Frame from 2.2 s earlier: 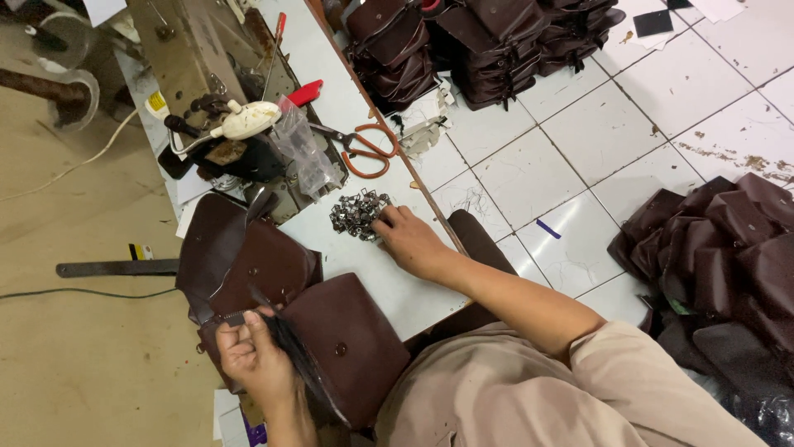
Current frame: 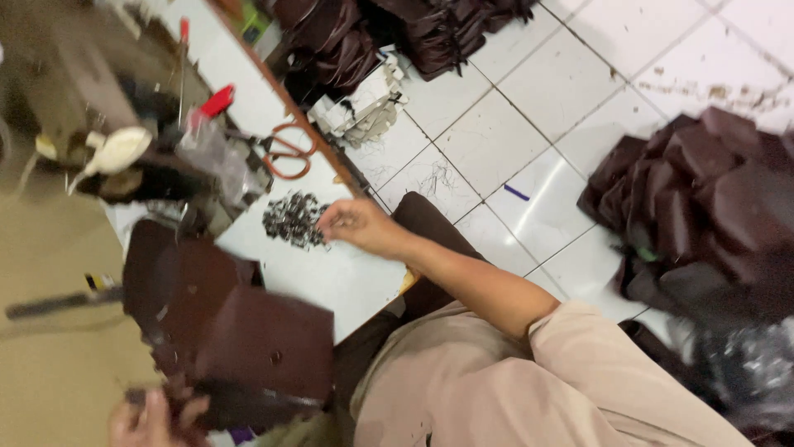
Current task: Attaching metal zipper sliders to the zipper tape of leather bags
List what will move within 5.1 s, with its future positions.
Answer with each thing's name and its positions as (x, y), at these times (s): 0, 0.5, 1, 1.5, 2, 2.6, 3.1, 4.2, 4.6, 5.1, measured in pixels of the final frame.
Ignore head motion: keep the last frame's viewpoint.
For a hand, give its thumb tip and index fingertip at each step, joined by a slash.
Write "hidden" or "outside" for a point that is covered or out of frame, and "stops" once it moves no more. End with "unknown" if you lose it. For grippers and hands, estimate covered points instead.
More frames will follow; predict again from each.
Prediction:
brown leather zippered pouch with flap: (267, 354) (216, 355) (194, 368) (187, 417) (194, 397) (178, 436) (174, 402) (179, 338) outside (217, 404)
metal zipper slider: (335, 222) (255, 254) (238, 290) (219, 334) (198, 311) (205, 335) (225, 314) (183, 299) (158, 356) (166, 329)
left hand: (157, 390)/(154, 386) (155, 336)/(152, 342) (169, 368)/(170, 375) (144, 394)/(139, 398) (138, 338)/(121, 345) (134, 400)/(122, 402) (126, 381)/(122, 386) (135, 310)/(139, 304) (123, 406)/(123, 396) (151, 342)/(158, 334)
right hand: (325, 235)/(318, 220) (261, 256)/(256, 243) (205, 401)/(198, 406) (223, 335)/(215, 326) (204, 314)/(199, 303) (204, 334)/(207, 322) (226, 311)/(222, 301) (186, 301)/(188, 293) (162, 346)/(163, 342) (227, 305)/(211, 305)

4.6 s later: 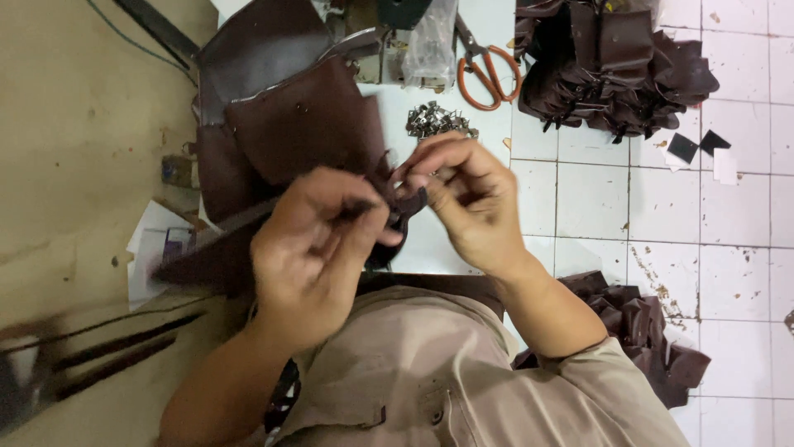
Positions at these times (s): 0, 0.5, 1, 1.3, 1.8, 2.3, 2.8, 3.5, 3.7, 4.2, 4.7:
brown leather zippered pouch with flap: (267, 242) (359, 262) (375, 197) (355, 232) (288, 238) (304, 167) (383, 204) (370, 261) (387, 241) stops
metal zipper slider: (399, 184) (415, 162) (428, 142) (423, 142) (415, 141) (432, 120) (424, 134) (394, 157) (399, 157) (393, 165) (392, 170)
left hand: (375, 213)/(371, 199) (390, 160)/(389, 155) (358, 133)/(355, 128) (335, 204)/(338, 194) (377, 143)/(374, 131) (416, 140)/(415, 121) (414, 158)/(409, 143) (393, 186)/(385, 173) (401, 184)/(392, 173) (403, 186)/(393, 173) (393, 185)/(394, 174)
right hand: (418, 179)/(422, 176) (405, 172)/(403, 162) (434, 148)/(438, 138) (403, 170)/(408, 159) (420, 151)/(428, 143) (438, 128)/(452, 114) (433, 138)/(443, 125) (402, 161)/(409, 143) (405, 158)/(411, 146) (398, 162)/(400, 155) (398, 170)/(400, 165)

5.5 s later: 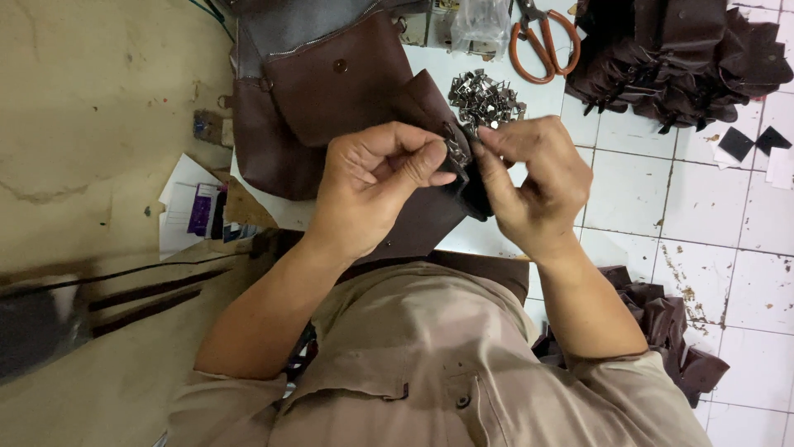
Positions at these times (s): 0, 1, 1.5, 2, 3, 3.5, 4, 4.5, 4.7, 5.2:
metal zipper slider: (454, 151) (454, 161) (448, 162) (447, 165) (440, 172) (440, 173) (441, 175) (442, 178) (440, 176) (447, 177)
left hand: (441, 154)/(447, 153) (444, 161)/(448, 165) (435, 165)/(441, 165) (432, 164)/(437, 163) (427, 170)/(437, 167) (429, 166)/(438, 165) (429, 166)/(438, 167) (436, 172)/(441, 168) (426, 165)/(437, 168) (437, 170)/(442, 166)
right hand: (480, 140)/(486, 138) (478, 159)/(487, 158) (478, 165)/(481, 162) (457, 177)/(462, 157) (451, 175)/(450, 169) (450, 178)/(453, 165) (454, 175)/(451, 171) (447, 179)/(451, 168) (447, 181)/(451, 171) (451, 178)/(457, 173)

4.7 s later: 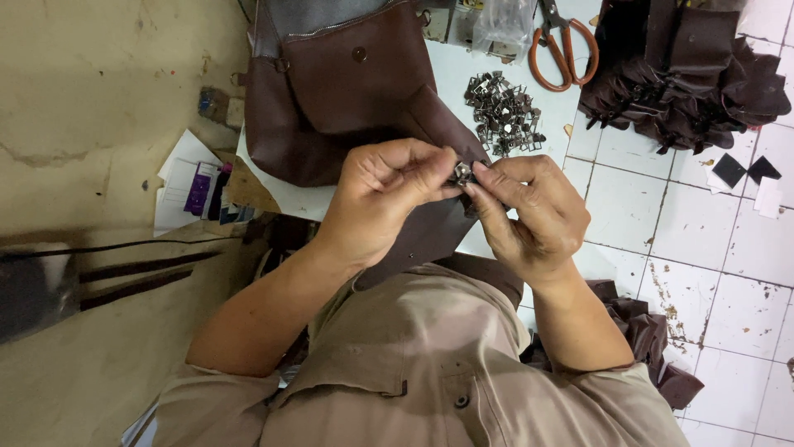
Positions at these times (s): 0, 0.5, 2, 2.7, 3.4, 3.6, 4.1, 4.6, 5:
brown leather zippered pouch with flap: (440, 217) (444, 218) (457, 217) (463, 215) (463, 219) (461, 218) (446, 221) (409, 215) (357, 213)
metal zipper slider: (462, 173) (467, 175) (484, 173) (486, 179) (488, 186) (482, 193) (482, 175) (434, 147) hidden
left hand: (449, 160)/(458, 165) (458, 167)/(463, 163) (464, 148)/(471, 161) (477, 165)/(481, 169) (484, 176)/(483, 176) (483, 180)/(482, 177) (470, 171)/(474, 176) (419, 125)/(411, 145) (381, 107)/(381, 132)
right hand: (467, 179)/(473, 169) (472, 176)/(479, 171) (487, 178)/(504, 173) (482, 176)/(499, 176) (481, 182)/(492, 172) (479, 182)/(488, 178) (485, 182)/(487, 170) (449, 149)/(439, 156) (386, 137)/(396, 129)

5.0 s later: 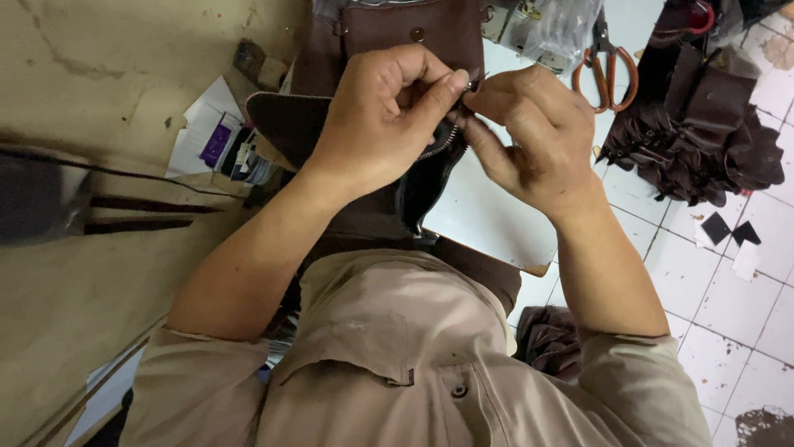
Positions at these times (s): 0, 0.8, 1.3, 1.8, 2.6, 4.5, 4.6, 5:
brown leather zippered pouch with flap: (416, 180) (465, 138) (463, 190) (451, 168) (436, 161) (426, 188) (434, 190) (444, 204)
metal zipper slider: hidden hidden hidden hidden hidden (473, 165) (487, 160) (495, 163)
left hand: (466, 79)/(456, 105) outside/(490, 33) (477, 46)/(452, 73) outside/(516, 30) (528, 10)/(470, 36) unknown
right hand: (463, 110)/(476, 104) (543, 130)/(520, 145) (461, 167)/(480, 115) (530, 99)/(539, 67) (531, 87)/(515, 76) (483, 153)/(486, 157) (497, 148)/(501, 155) (514, 144)/(510, 150)

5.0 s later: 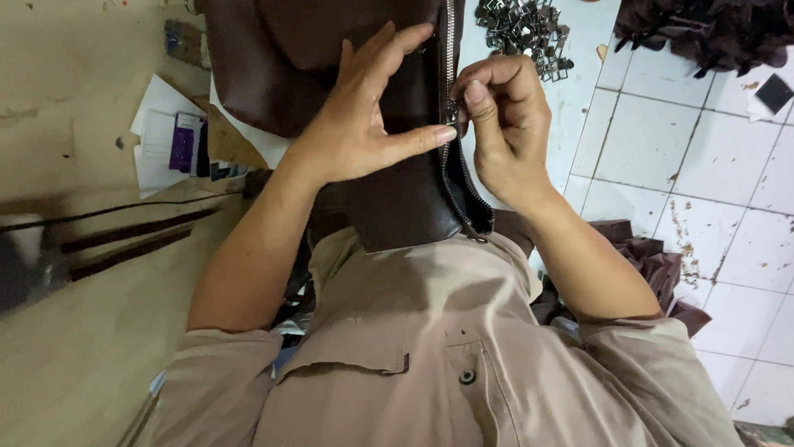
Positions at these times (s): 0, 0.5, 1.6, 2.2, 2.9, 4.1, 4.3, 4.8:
brown leather zippered pouch with flap: (409, 174) (404, 171) (407, 85) (412, 106) (428, 106) (423, 114) (420, 113) (432, 115)
metal zipper slider: (454, 114) (455, 127) (464, 150) (475, 155) (464, 162) (465, 184) stops
left hand: (445, 139)/(427, 32) (473, 59)/(457, 55) (472, 209)/(470, 171) (478, 203)/(472, 190) (454, 184)/(454, 167) (455, 208)/(454, 195) (452, 205)/(451, 194) (460, 188)/(451, 192)
right hand: (472, 85)/(470, 92) (474, 113)/(470, 119) (478, 125)/(471, 125) (500, 127)/(500, 134) (491, 140)/(495, 147) (492, 158)/(500, 156) (481, 175)/(494, 164) (480, 182)/(479, 176)

